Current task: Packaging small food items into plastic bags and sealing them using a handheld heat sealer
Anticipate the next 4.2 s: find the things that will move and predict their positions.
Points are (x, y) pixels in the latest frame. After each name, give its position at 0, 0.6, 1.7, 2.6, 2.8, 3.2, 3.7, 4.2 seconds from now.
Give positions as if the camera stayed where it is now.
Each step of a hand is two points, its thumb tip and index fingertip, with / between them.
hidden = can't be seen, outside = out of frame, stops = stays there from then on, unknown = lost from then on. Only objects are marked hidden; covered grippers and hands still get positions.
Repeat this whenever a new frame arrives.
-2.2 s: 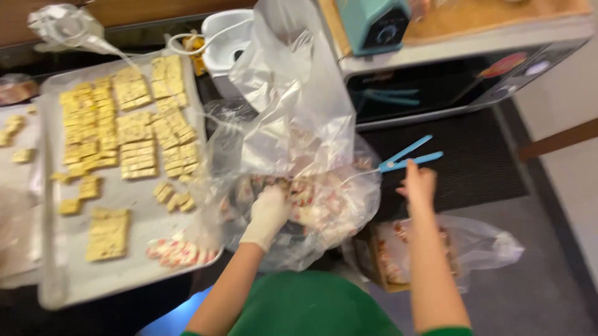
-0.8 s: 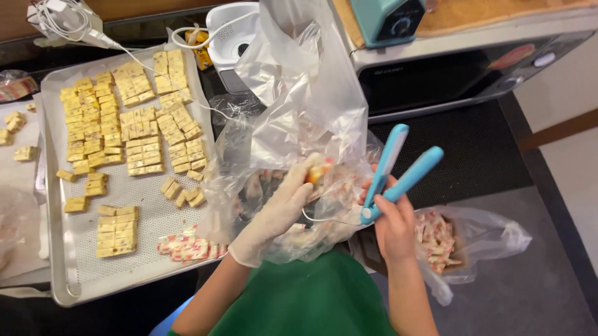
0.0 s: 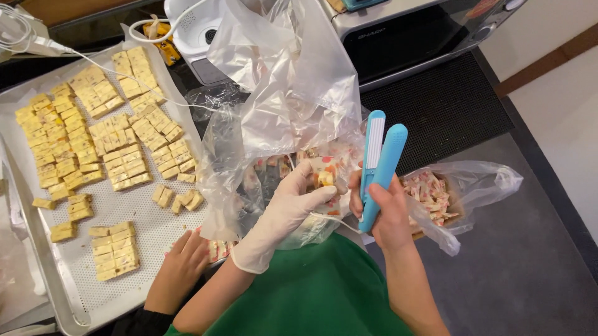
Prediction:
blue handheld heat sealer: (379, 172) (371, 166) (356, 183) (479, 211) (473, 202) (400, 173) (377, 185) (377, 180)
nougat in patterned wrapper: (325, 175) (332, 163) (334, 164) hidden hidden hidden hidden hidden
nougat in patterned wrapper: hidden hidden hidden hidden hidden (309, 168) (324, 130) (335, 142)
left hand: (341, 194)/(337, 174) (333, 175)/(331, 179) (334, 175)/(331, 170) (309, 191)/(298, 177) (295, 192)/(287, 186) (310, 178)/(315, 177) (341, 143)/(331, 134) (357, 146)/(338, 135)
right hand: (371, 186)/(360, 164) (364, 174)/(351, 158) (359, 181)/(344, 178) (496, 212)/(468, 204) (486, 203)/(459, 192) (408, 178)/(387, 163) (385, 190)/(362, 174) (381, 186)/(362, 166)

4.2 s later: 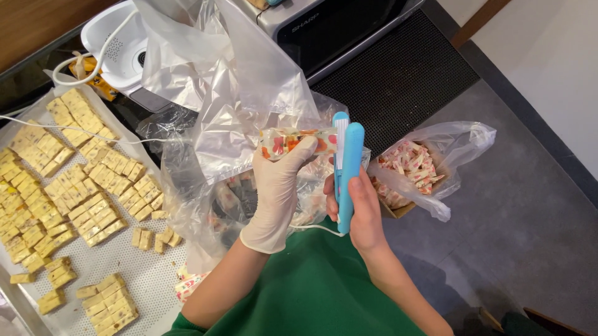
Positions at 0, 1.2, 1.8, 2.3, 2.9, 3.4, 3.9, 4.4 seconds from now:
blue handheld heat sealer: (348, 172) (363, 137) (327, 166) (329, 170) (333, 163) (325, 165) (324, 168) (326, 171)
nougat in patterned wrapper: (295, 143) (318, 168) (295, 164) (297, 165) (299, 162) (297, 168) (293, 171) (296, 173)
left hand: (319, 142)/(297, 134) (328, 179)/(324, 178) (304, 173)/(296, 180) (306, 170)/(297, 175) (303, 173)/(300, 175) (304, 179)/(306, 174) (310, 186)/(307, 187) (313, 192)/(307, 196)
right hand: (353, 178)/(331, 159) (330, 173)/(341, 135) (334, 169)/(319, 165) (331, 170)/(316, 166) (335, 165)/(322, 161) (329, 169)/(317, 165) (328, 171)/(316, 170) (330, 175)/(317, 174)

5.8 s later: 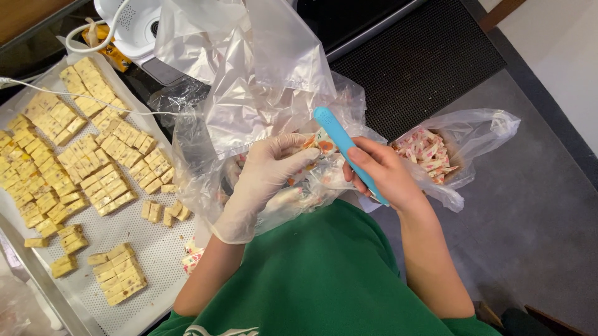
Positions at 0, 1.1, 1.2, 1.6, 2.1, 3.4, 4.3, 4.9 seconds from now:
blue handheld heat sealer: (349, 153) (474, 157) (472, 149) (351, 141) (334, 141) (340, 145) (359, 127) (312, 156)
nougat in patterned wrapper: hidden hidden hidden (294, 181) (288, 145) (229, 186) (303, 151) (275, 146)
left hand: (323, 154)/(317, 147) (267, 162)/(264, 156) (262, 164)/(258, 158) (277, 184)/(275, 146) (299, 153)/(305, 144) (243, 191)/(251, 170) (303, 163)/(306, 158) (281, 156)/(283, 148)
right hand: (351, 148)/(336, 149) (491, 154)/(460, 154) (486, 148)/(458, 145) (332, 171)/(337, 143) (299, 171)/(318, 141) (313, 162)/(321, 143) (317, 152)/(334, 126) (313, 156)/(298, 151)

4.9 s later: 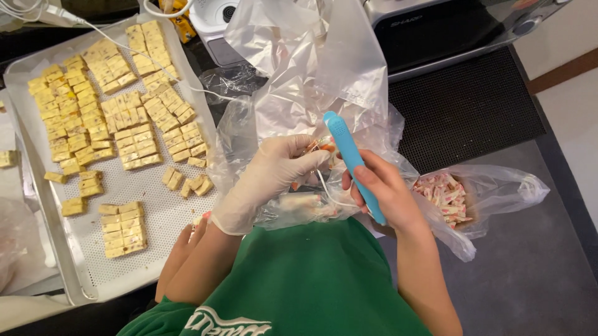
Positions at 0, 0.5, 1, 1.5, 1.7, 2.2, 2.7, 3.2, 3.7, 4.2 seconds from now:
blue handheld heat sealer: (354, 166) (352, 164) (354, 164) (357, 163) (364, 164) (501, 214) (499, 218) (506, 210) (464, 159) (432, 154)
nougat in patterned wrapper: (324, 147) (319, 142) (321, 143) (330, 149) (338, 151) (497, 193) (497, 204) hidden hidden hidden
nougat in patterned wrapper: hidden hidden hidden hidden hidden hidden hidden (287, 160) (343, 155) (342, 164)
left hand: (329, 158)/(330, 152) (324, 152)/(325, 147) (326, 150)/(327, 146) (338, 157)/(336, 152) (341, 158)/(339, 150) (298, 151)/(293, 135) (292, 150)/(286, 141) (287, 163)/(288, 156) (335, 175)/(347, 153) (345, 191)/(348, 154)
right hand: (357, 166)/(341, 158) (352, 161)/(338, 158) (353, 160)/(341, 155) (357, 158)/(344, 157) (368, 161)/(355, 158) (516, 211)/(497, 203) (514, 216)/(495, 214) (520, 208)/(493, 197) (473, 163)/(448, 147) (437, 161)/(413, 142)

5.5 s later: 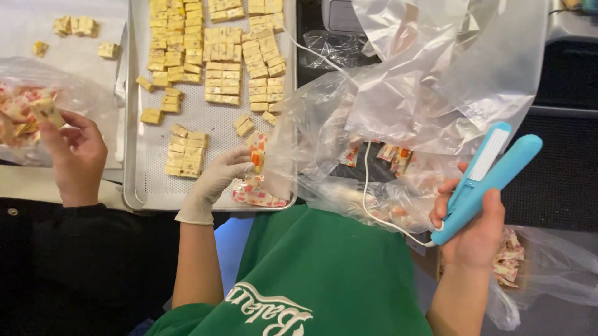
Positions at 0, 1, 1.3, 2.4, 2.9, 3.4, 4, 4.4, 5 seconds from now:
blue handheld heat sealer: (484, 182) (489, 190) (482, 195) (459, 198) (452, 192) (499, 192) (464, 183) (502, 153) (552, 156)
nougat in patterned wrapper: (257, 156) (242, 163) stops
nougat in patterned wrapper: hidden hidden hidden hidden (388, 166) (418, 178) (413, 165) (442, 145) (464, 132)
left hand: (254, 166)/(260, 149) (339, 153)/(343, 146) (333, 145)/(334, 125) (353, 163)/(356, 150) (390, 197)/(397, 169) (413, 195)/(416, 181) (428, 188)/(425, 176) (463, 161)/(456, 151) (468, 137)/(463, 135)
right hand: (493, 193)/(461, 167) (500, 201)/(467, 175) (498, 202)/(463, 178) (467, 200)/(446, 180) (455, 195)/(438, 173) (475, 204)/(477, 169) (450, 199)/(443, 168) (455, 162)/(478, 142) (483, 153)/(521, 139)

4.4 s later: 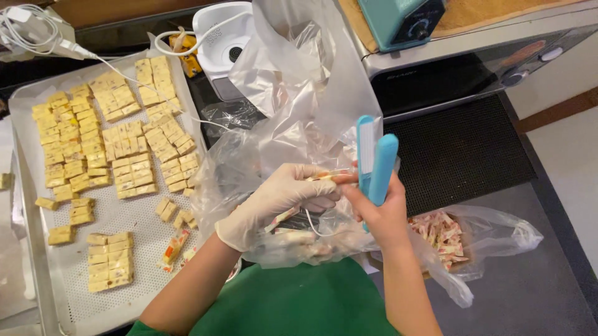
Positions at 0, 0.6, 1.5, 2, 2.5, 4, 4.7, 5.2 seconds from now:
blue handheld heat sealer: (375, 168) (408, 159) (399, 158) (396, 173) (394, 182) (397, 164) (383, 157) (404, 170)
nougat in patterned wrapper: (329, 176) (341, 160) (341, 172) (332, 166) (337, 166) (340, 177) (341, 179) (340, 188)
left hand: (344, 187)/(343, 177) (344, 165)/(344, 162) (356, 187)/(357, 171) (340, 170)/(343, 155) (353, 187)/(348, 155) (350, 197)/(346, 166) (333, 181)/(340, 167) (331, 201)/(333, 165)
right hand: (345, 187)/(356, 164) (363, 172)/(385, 151) (355, 169)/(377, 151) (354, 182)/(376, 163) (352, 184)/(370, 172) (353, 174)/(373, 159) (351, 181)/(363, 156) (356, 188)/(374, 163)

